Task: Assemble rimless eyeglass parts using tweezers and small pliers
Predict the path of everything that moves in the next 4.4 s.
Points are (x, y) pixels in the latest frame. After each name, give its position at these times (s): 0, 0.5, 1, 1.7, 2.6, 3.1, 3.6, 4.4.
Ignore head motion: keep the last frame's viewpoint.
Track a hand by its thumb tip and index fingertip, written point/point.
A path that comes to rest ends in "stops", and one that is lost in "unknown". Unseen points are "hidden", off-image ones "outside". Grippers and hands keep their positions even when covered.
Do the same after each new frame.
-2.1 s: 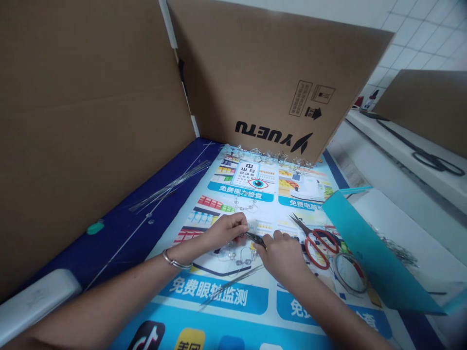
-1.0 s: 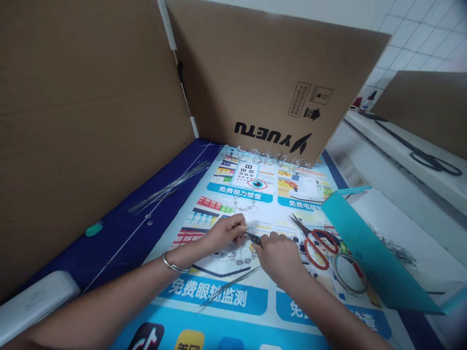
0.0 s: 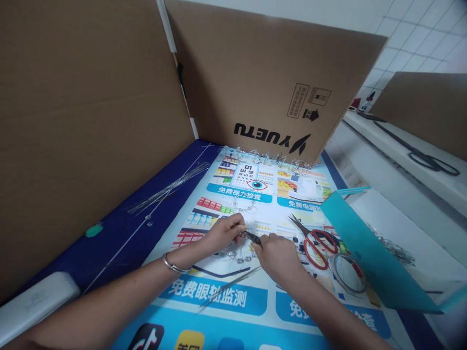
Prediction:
yellow-handled pliers: (258, 240) (272, 234) (270, 250) (272, 244) (268, 250) (265, 235) (259, 231) (255, 226)
wire chain of clear beads: (240, 248) (241, 238) (241, 239) (241, 240) (241, 240) (241, 237) (238, 235) (235, 230)
left hand: (246, 227)/(243, 232) (242, 220)/(240, 224) (241, 224)/(240, 227) (241, 224)/(240, 228) (239, 225)/(238, 227) (238, 224)/(238, 225) (238, 219)/(238, 223) (234, 216)/(237, 218)
right hand: (255, 245)/(265, 246) (269, 236)/(277, 240) (267, 253)/(279, 254) (268, 247)/(281, 254) (264, 255)/(278, 256) (264, 239)/(274, 238) (259, 234)/(267, 232) (256, 232)/(264, 229)

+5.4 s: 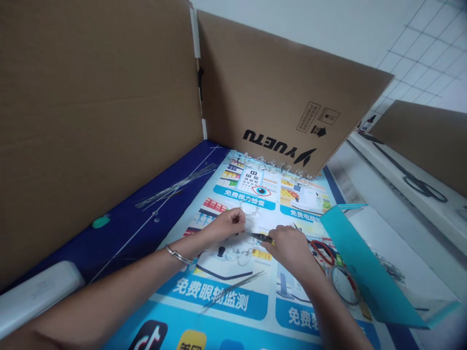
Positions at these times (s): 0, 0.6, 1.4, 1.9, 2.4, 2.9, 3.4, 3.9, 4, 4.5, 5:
yellow-handled pliers: (267, 238) (265, 237) (263, 228) (269, 227) (272, 237) stops
left hand: (245, 227)/(244, 224) (245, 226)/(246, 226) (244, 223)/(249, 226) (245, 225)/(245, 228) (248, 227)/(247, 230) (251, 230)/(249, 233) (251, 229)/(249, 232) (250, 227)/(249, 224) stops
right hand: (265, 242)/(274, 242) (268, 242)/(274, 242) (269, 228)/(273, 229) (267, 232)/(275, 230) (270, 238)/(272, 234) (261, 241)/(259, 238) (257, 241)/(256, 240) (259, 242)/(259, 237) (259, 242)/(258, 239) (260, 242)/(263, 242) (261, 242)/(257, 242)

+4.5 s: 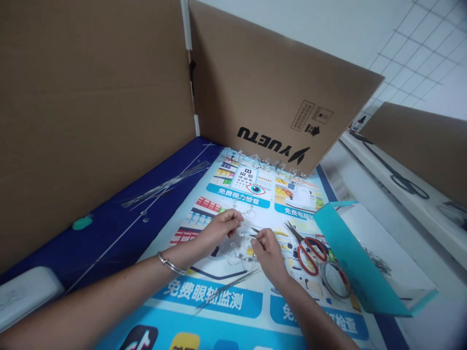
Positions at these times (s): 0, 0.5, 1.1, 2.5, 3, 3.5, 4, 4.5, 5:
left hand: (240, 223)/(243, 221) (243, 225)/(245, 223) (246, 228)/(249, 230) (244, 227)/(246, 227) (240, 221)/(243, 224) (244, 225)/(245, 224) (244, 227)/(245, 228) (247, 230)/(246, 228) (247, 227)/(246, 235)
right hand: (255, 240)/(258, 241) (256, 240)/(252, 240) (254, 242)/(251, 241) (250, 243)/(249, 238) (255, 239)/(252, 237) (258, 240)/(251, 239) (254, 244)/(248, 240) (257, 244)/(253, 243) (261, 242)/(257, 238)

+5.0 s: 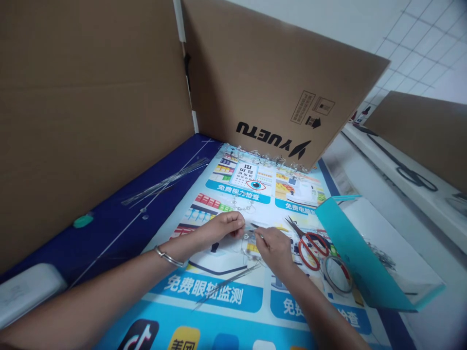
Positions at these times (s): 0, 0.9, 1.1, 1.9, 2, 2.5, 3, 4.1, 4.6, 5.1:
right hand: (259, 237)/(255, 233) (254, 242)/(249, 239) (253, 242)/(247, 238) (252, 238)/(248, 235) (252, 238)/(248, 233) (254, 241)/(252, 228) (252, 242)/(252, 232) (276, 236)/(273, 232) (267, 238)/(269, 232) (265, 237)/(265, 232)

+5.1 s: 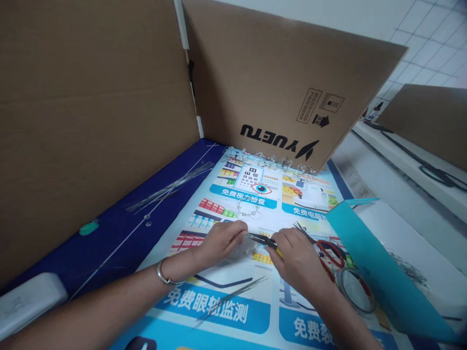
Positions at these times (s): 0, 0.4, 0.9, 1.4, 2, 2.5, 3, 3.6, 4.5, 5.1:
right hand: (271, 248)/(272, 242) (271, 248)/(271, 244) (271, 250)/(271, 246) (268, 249)/(268, 246) (267, 249)/(270, 255) (267, 251)/(269, 254) (266, 251)/(269, 257) (265, 249)/(267, 253) stops

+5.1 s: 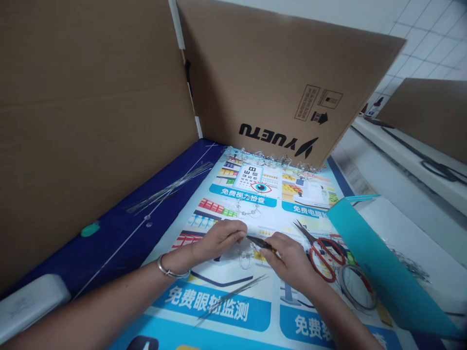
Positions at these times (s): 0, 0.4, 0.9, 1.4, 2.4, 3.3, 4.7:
left hand: (244, 232)/(241, 241) (241, 230)/(241, 238) (238, 236)/(242, 240) (242, 237)/(243, 241) (245, 235)/(244, 236) (246, 233)/(249, 234) (247, 228)/(244, 230)

